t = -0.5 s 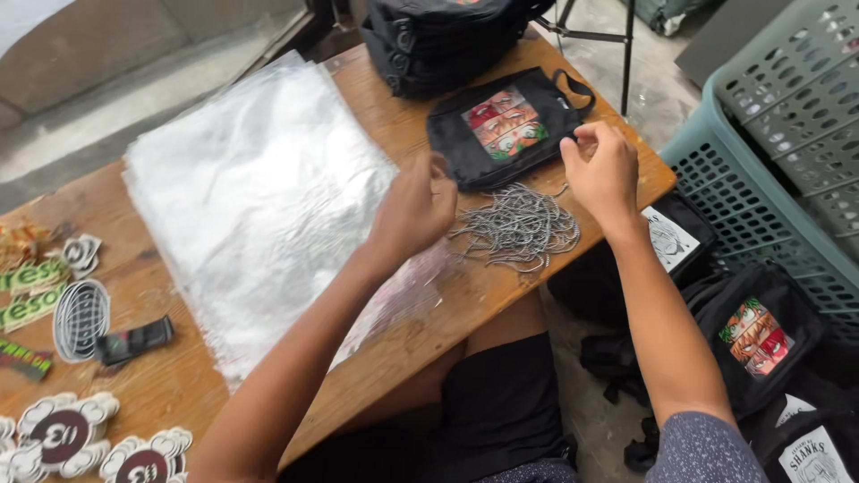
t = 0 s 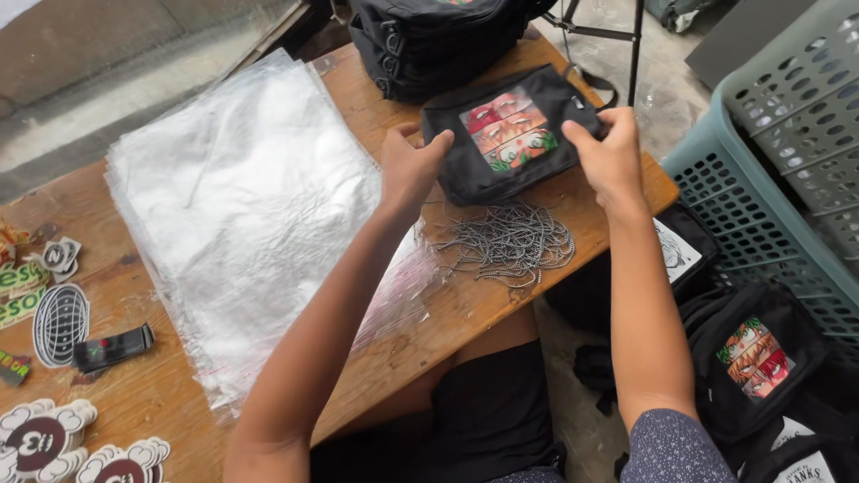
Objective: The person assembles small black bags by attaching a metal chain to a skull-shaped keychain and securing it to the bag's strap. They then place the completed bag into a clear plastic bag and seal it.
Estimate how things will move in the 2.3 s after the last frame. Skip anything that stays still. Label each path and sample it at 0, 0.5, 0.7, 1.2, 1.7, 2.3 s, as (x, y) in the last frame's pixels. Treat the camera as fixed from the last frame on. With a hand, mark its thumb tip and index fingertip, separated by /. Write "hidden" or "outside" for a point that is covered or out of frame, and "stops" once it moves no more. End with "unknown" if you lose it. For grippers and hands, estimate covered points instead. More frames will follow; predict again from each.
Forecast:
small black pouch with anime print: (510, 134) (246, 214) (188, 266) (230, 257) (229, 252) (234, 247)
left hand: (447, 134)/(411, 128) (213, 250)/(181, 215) (151, 291)/(120, 250) (33, 283)/(98, 235) (264, 289)/(269, 273) (260, 286)/(266, 269)
right hand: (564, 123)/(594, 118) (315, 208)/(344, 144) (190, 324)/(149, 239) (288, 234)/(303, 229) (350, 194)/(372, 197) (364, 196)/(364, 205)

